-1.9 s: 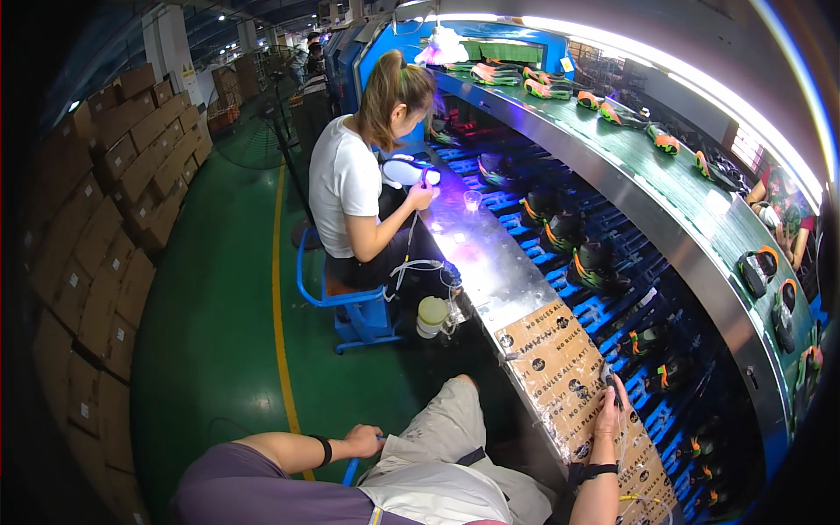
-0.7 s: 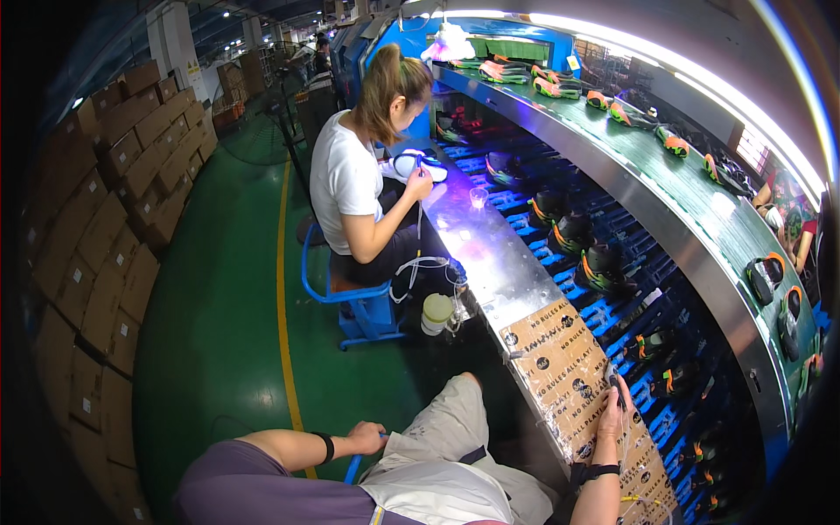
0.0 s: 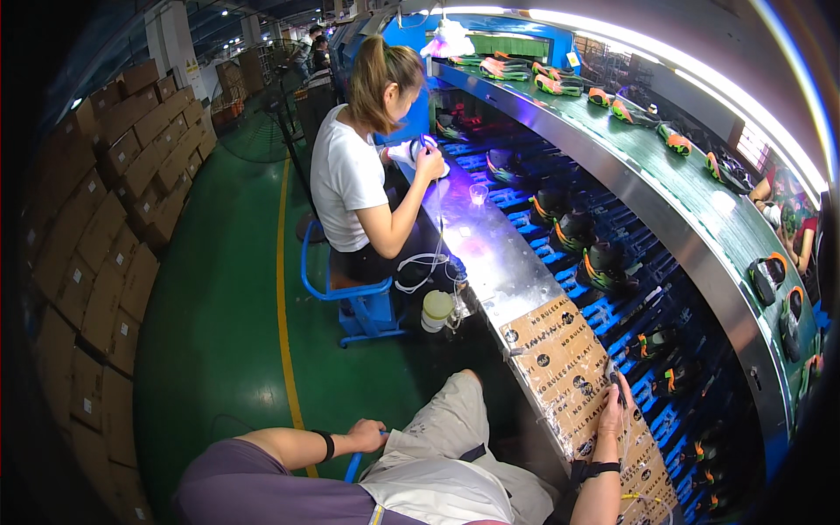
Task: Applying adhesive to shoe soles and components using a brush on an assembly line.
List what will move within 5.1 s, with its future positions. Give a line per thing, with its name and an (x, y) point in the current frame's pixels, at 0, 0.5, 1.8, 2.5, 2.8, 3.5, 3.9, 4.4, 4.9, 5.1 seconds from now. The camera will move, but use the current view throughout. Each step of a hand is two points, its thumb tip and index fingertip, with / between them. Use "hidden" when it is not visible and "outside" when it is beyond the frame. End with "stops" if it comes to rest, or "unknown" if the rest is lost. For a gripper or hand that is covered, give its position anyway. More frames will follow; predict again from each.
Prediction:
glue brush with black handle and feed tube: (616, 386) (616, 384) (615, 384) (614, 382) (615, 382) (614, 381) (612, 378) (607, 377) (595, 387) (594, 397)
left hand: (390, 437)/(384, 431) (390, 437)/(384, 430) (387, 435)/(381, 428) (386, 434)/(379, 428) (384, 434)/(378, 428) (381, 432)/(375, 427) (388, 420)/(385, 413) (505, 235)/(505, 226) (559, 104)/(552, 93) (553, 96)/(559, 80)
right hand: (614, 386)/(618, 374) (613, 386)/(618, 374) (613, 384)/(617, 372) (613, 382)/(617, 370) (612, 382)/(617, 370) (612, 381)/(616, 369) (612, 377)/(616, 365) (606, 380)/(612, 366) (592, 391)/(597, 383) (590, 396)/(595, 390)

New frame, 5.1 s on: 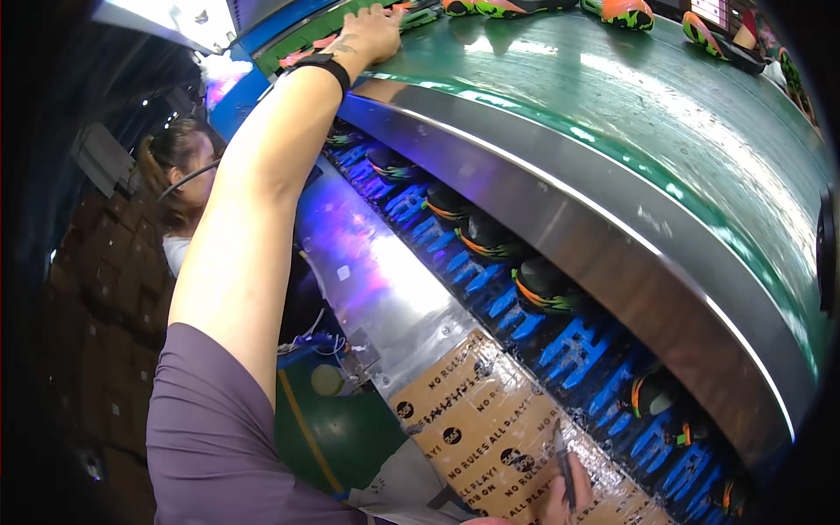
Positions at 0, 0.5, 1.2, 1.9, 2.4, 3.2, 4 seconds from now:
glue brush with black handle and feed tube: (566, 470) (561, 458) (583, 429) (483, 511) (456, 499) outside outside
black shoe sole with orange and green rim: (404, 18) (401, 27) (366, 163) (415, 473) (426, 495) (423, 469) (412, 491)
left hand: (394, 38)/(396, 12) (405, 33)/(389, 31) (364, 183)/(370, 164) (371, 432)/(440, 442) (387, 451)/(456, 462) (387, 428)/(448, 443) (380, 441)/(435, 462)
right hand: (556, 475)/(571, 453) (554, 466)/(568, 444) (578, 434)/(587, 413) (472, 512)/(476, 495) (440, 496)/(443, 480) outside/(427, 524) outside/(405, 518)

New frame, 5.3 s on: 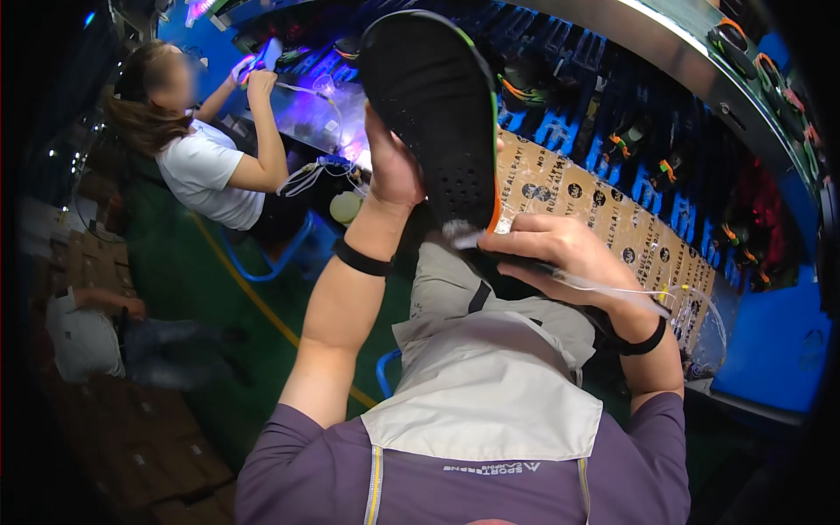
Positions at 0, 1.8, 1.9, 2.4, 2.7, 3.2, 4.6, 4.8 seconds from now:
glue brush with black handle and feed tube: (512, 255) (531, 198) (530, 183) (505, 262) (503, 181) (493, 207) (500, 311) (513, 313)
black shoe sole with orange and green rim: (444, 125) (483, 229) (487, 228) (478, 212) (491, 222) (476, 216) (426, 150) (443, 140)
left hand: (351, 100)/(462, 81) (447, 229)/(498, 232) (455, 229)/(505, 230) (449, 222)/(492, 218) (446, 223)/(502, 212) (438, 217)/(499, 208) (366, 172)/(465, 162) (368, 160)/(474, 153)
right hand: (504, 263)/(486, 234) (518, 199)/(516, 194) (514, 181)/(514, 175) (494, 273)/(493, 260) (493, 184)/(500, 162) (482, 218)/(479, 195) (493, 321)/(471, 297) (504, 319)/(484, 297)

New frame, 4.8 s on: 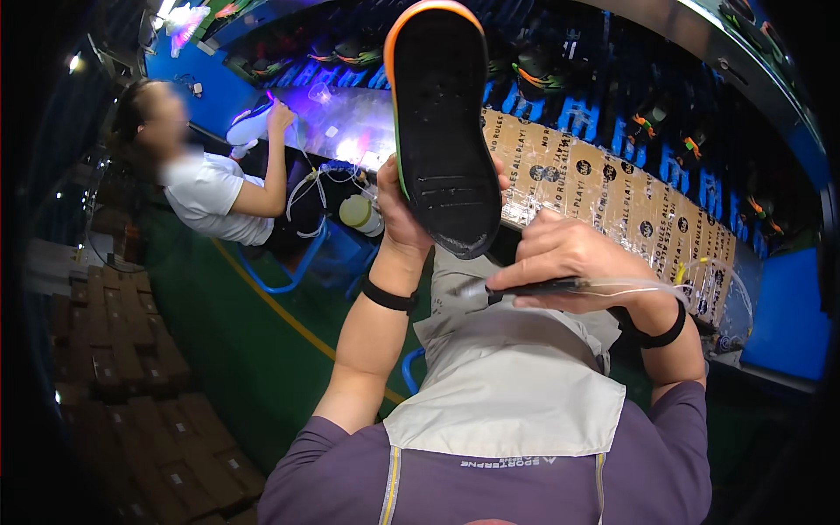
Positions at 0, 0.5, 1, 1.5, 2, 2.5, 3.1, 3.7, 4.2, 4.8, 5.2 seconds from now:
glue brush with black handle and feed tube: (528, 287) (533, 268) (543, 262) (584, 146) (549, 198) (533, 218) (592, 181) (584, 193) (580, 191) (580, 195) (581, 206)
black shoe sole with orange and green rim: (444, 129) (507, 133) (519, 151) (509, 206) (501, 193) (497, 189) (449, 182) outside stops
left hand: (377, 155)/(477, 138) (436, 128)/(496, 133) (464, 139)/(505, 146) (471, 193)/(528, 204) (464, 189)/(521, 196) (457, 186)/(511, 188) (410, 196)/(462, 181) (664, 40)/(659, 37) outside outside outside
right hand: (521, 295)/(498, 273) (533, 277)/(507, 258) (540, 278)/(517, 258) (574, 157)/(572, 140) (538, 209)/(535, 182) (524, 229)/(515, 201) (585, 188)/(588, 170) (579, 196)/(583, 177) (575, 197)/(579, 178) (579, 202)/(581, 183) (579, 209)/(580, 191)

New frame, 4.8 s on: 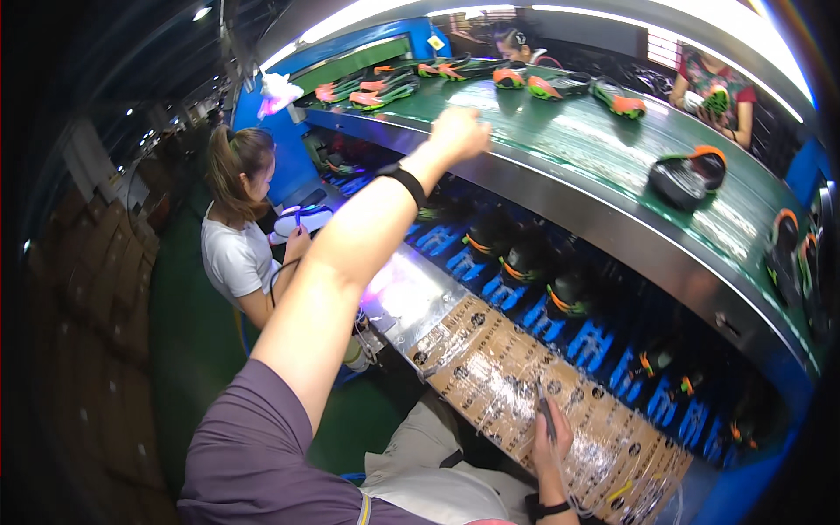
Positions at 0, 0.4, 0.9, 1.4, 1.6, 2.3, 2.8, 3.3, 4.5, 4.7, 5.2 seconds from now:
glue brush with black handle and feed tube: (546, 412) (543, 421) (548, 418) (552, 405) (553, 403) (555, 407) (506, 400) hidden (486, 402) (463, 422) (431, 454)
black shoe sole with orange and green rim: (383, 94) (384, 95) (376, 90) (424, 345) (435, 362) (450, 367) (446, 418) hidden (446, 430) (435, 423) (408, 389)
left hand: (488, 126)/(473, 120) (368, 108)/(361, 92) (401, 108)/(396, 109) (463, 364)/(457, 362) (465, 368)/(459, 365) (464, 362)/(471, 352) (433, 374)/(479, 379) unknown
right hand: (542, 418)/(552, 402) (541, 423)/(548, 408) (542, 418)/(549, 404) (548, 407)/(556, 389) (548, 406)/(557, 390) (548, 411)/(555, 399) (494, 399)/(494, 387) unknown

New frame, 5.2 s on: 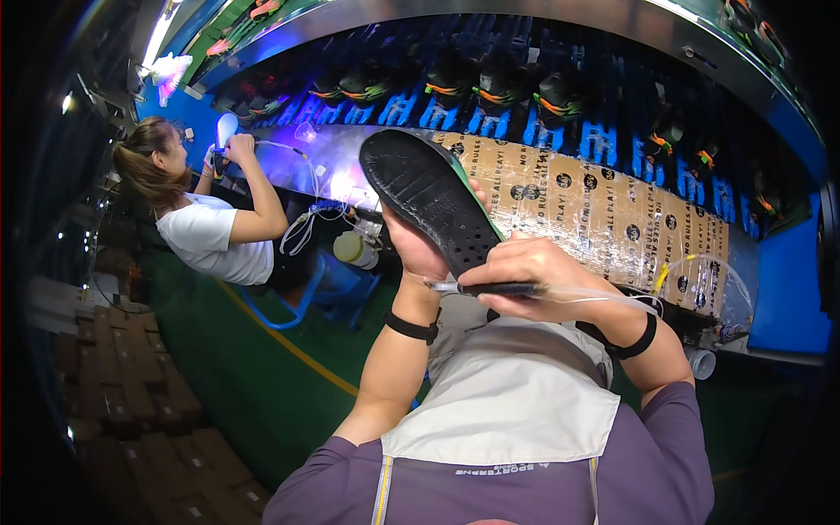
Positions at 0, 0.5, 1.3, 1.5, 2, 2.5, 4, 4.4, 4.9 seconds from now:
glue brush with black handle and feed tube: (492, 287) (500, 284) (519, 261) (510, 248) (561, 203) (522, 203) (483, 224) (489, 216) (491, 257)
black shoe sole with orange and green rim: (433, 207) (400, 174) (521, 163) (524, 171) (426, 173) (481, 235) (470, 217) (465, 213) (434, 195)
left hand: (384, 189)/(462, 170) (329, 165)/(423, 129) (510, 92)/(541, 140) (545, 105)/(543, 162) (363, 161)/(413, 141) (450, 242)/(497, 233) (436, 227)/(486, 207) (429, 226)/(476, 204) (405, 218)/(456, 193)
right hand: (489, 301)/(469, 284) (494, 299)/(474, 281) (518, 268)/(489, 247) (517, 259)/(492, 239) (558, 212)/(546, 199) (512, 206)/(508, 201) (473, 237)/(461, 218) (484, 228)/(474, 206) (486, 274)/(463, 255)

